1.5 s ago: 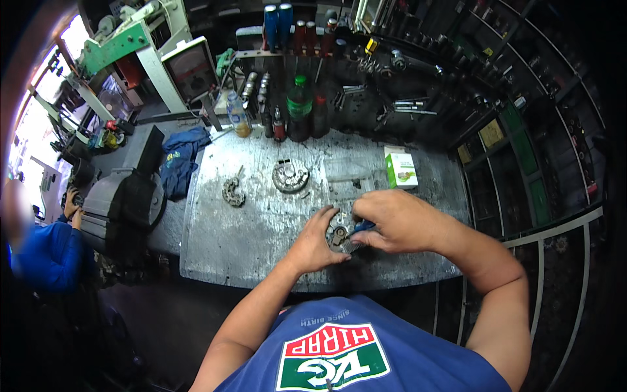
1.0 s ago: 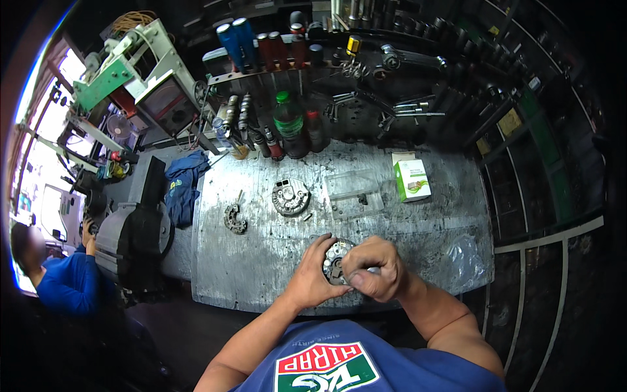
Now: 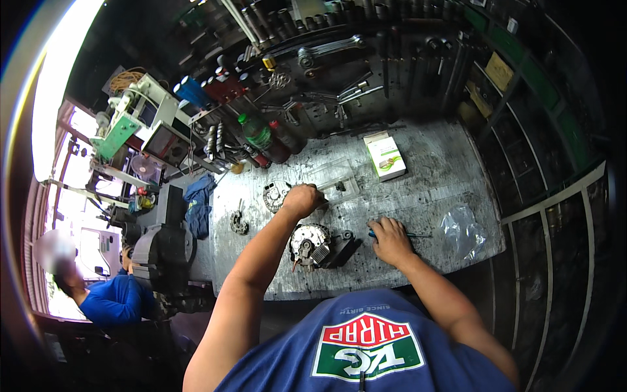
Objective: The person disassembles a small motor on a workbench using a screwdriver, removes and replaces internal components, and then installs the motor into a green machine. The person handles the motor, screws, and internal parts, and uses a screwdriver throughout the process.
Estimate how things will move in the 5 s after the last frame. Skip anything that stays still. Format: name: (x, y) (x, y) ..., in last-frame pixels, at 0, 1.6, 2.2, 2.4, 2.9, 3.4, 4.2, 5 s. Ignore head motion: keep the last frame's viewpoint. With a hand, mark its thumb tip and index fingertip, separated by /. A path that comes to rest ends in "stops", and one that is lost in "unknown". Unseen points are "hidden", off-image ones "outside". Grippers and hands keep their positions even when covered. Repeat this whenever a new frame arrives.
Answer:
silver alternator motor: (315, 246) (320, 247) (324, 242) (325, 242) (325, 242) (323, 241) (332, 248) (315, 247)
blue-handled screwdriver: (394, 235) (395, 238) (395, 234) (395, 234) (396, 234) (371, 204) (368, 208) (368, 208)
clear plastic bag: (463, 231) (463, 231) (463, 231) (463, 231) (463, 231) (463, 231) (448, 237) (385, 166)
left hand: (323, 202)/(319, 201) (305, 234)/(299, 228) (311, 229)/(305, 224) (314, 230)/(310, 224) (310, 230)/(303, 223) (307, 232)/(304, 227) (336, 252)/(327, 225) (380, 253)/(346, 219)
right hand: (376, 240)/(371, 224) (373, 241)/(369, 227) (375, 238)/(371, 224) (376, 237)/(372, 224) (375, 237)/(372, 224) (353, 211)/(344, 206) (445, 240)/(445, 230) (374, 160)/(366, 155)

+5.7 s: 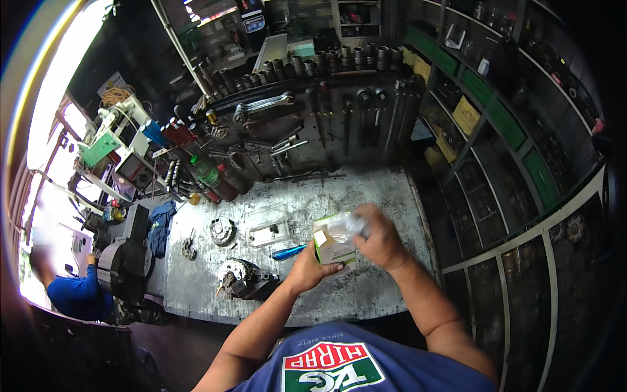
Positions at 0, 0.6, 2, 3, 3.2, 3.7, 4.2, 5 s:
clear plastic bag: (348, 227) (333, 263) hidden hidden hidden hidden hidden hidden
green and white cardboard box: (334, 242) (323, 262) (358, 165) stops
left hand: (343, 268)/(331, 242) (331, 279)/(315, 253) (253, 289)/(236, 273) (258, 287)/(234, 265) (259, 289)/(234, 266) (223, 174)/(215, 168) (227, 150)/(225, 153) (226, 148)/(222, 158)
right hand: (354, 232)/(351, 214) (340, 263)/(335, 252) (361, 169)/(358, 162) (370, 169)/(370, 155) (372, 171)/(374, 156) (375, 268)/(382, 258) (363, 302)/(367, 294) (336, 273)/(337, 266)

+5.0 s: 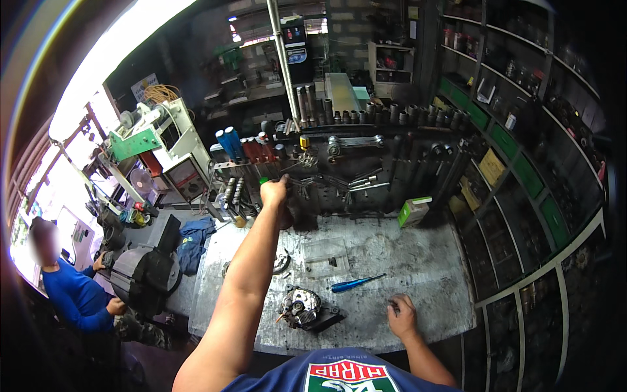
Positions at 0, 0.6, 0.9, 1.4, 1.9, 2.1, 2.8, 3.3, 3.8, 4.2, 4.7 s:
silver alternator motor: (305, 309) (305, 309) (305, 309) (307, 308) (306, 307) (312, 303) (315, 303) stops
Y-shaped socket wrench: hidden (352, 189) (359, 203) (363, 306) (370, 277) (347, 287) (316, 280) (318, 283) (329, 285) (314, 287) (311, 293)
left hand: (288, 175)/(279, 184) (292, 322)/(284, 310) (274, 341)/(263, 327) (307, 324)/(291, 287) (313, 322)/(305, 299) (316, 313)/(311, 300) (322, 301)/(319, 288) (320, 302)/(317, 291) (319, 304)/(317, 292) (322, 304)/(319, 293) (320, 314)/(318, 282)
right hand: (388, 306)/(390, 299) (342, 197)/(353, 195) (354, 211)/(359, 209) (352, 316)/(336, 305) (356, 281)/(359, 260) (334, 300)/(331, 296) (321, 294)/(309, 287) (311, 296)/(309, 291) (316, 297)/(313, 291) (307, 298)/(308, 288) (314, 298)/(306, 290)

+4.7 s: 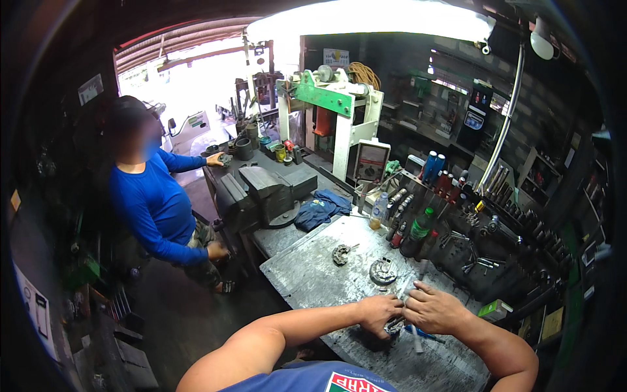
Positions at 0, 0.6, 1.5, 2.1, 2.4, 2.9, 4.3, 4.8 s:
silver alternator motor: (395, 322) (395, 327) (383, 328) (383, 328) (385, 327) (386, 323) (375, 325) (338, 325)
Y-shaped socket wrench: (411, 314) (416, 312) (409, 318) (412, 309) (411, 309) (483, 270) (472, 265) hidden
left hand: (386, 336)/(405, 311) (395, 332)/(402, 321) (392, 331)/(396, 306) (390, 332)/(389, 314) (390, 329)/(389, 310) (388, 330)/(391, 305) (365, 347)/(365, 299) (328, 347)/(318, 311)
right hand: (411, 319)/(409, 310) (406, 313)/(410, 307) (399, 328)/(407, 320) (403, 317)/(407, 314) (401, 312)/(406, 309) (473, 274)/(473, 273) (413, 319)/(396, 316) (368, 330)/(366, 310)

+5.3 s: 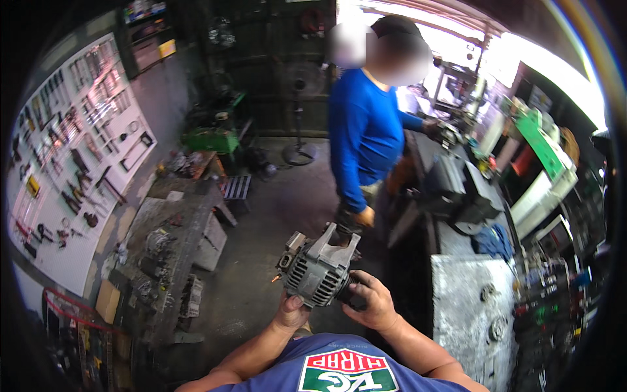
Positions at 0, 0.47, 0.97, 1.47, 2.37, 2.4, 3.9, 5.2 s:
silver alternator motor: (317, 269) (231, 203) (223, 135) (235, 91) (253, 79) (254, 78) hidden hidden
metal clamp screw with crossbar handle: hidden hidden hidden hidden hidden hidden (226, 100) (216, 74)
left hand: (300, 299)/(306, 266) (217, 223)/(221, 204) (207, 144)/(215, 136) (219, 96)/(230, 92) (214, 151)/(203, 152) (213, 156)/(202, 158) (224, 84)/(219, 85) (225, 93)/(217, 91)
right hand: (341, 300)/(354, 276) (304, 246)/(312, 252) (287, 163)/(292, 164) (259, 101)/(269, 89) (262, 73)/(255, 75) (262, 72)/(255, 74) (225, 94)/(222, 98) (216, 74)/(216, 75)

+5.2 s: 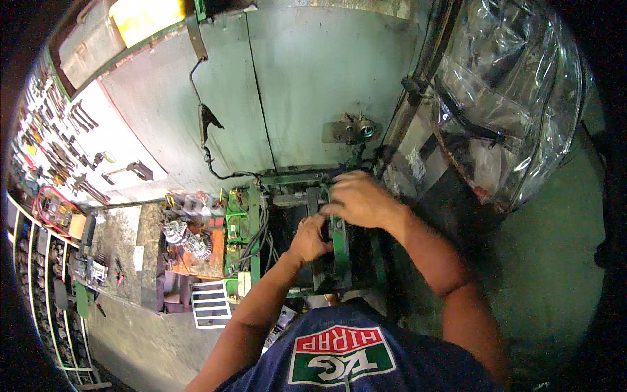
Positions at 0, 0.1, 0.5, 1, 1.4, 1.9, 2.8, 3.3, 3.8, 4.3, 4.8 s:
metal clamp screw with crossbar handle: (335, 208) (343, 224) (343, 236) (341, 223) (338, 245) (340, 228) (348, 241) (346, 223) (338, 224) hidden hidden
left hand: (333, 244)/(331, 217) (333, 242)/(329, 215) (334, 239)/(330, 216) (339, 237)/(331, 215) (341, 239)/(332, 215) (339, 239)/(331, 216) (341, 240)/(331, 215) (340, 240)/(329, 215) (334, 245)/(329, 221) (361, 244)/(364, 226) (374, 229)/(369, 223)
right hand: (330, 214)/(337, 207) (349, 237)/(365, 233) (327, 251)/(341, 224) (330, 294)/(337, 277) (334, 282)/(337, 263) (335, 246)/(353, 233) (354, 258)/(352, 242) (347, 235)/(352, 217) (324, 223)/(343, 222) (319, 178)/(325, 176) (327, 182)/(331, 176)

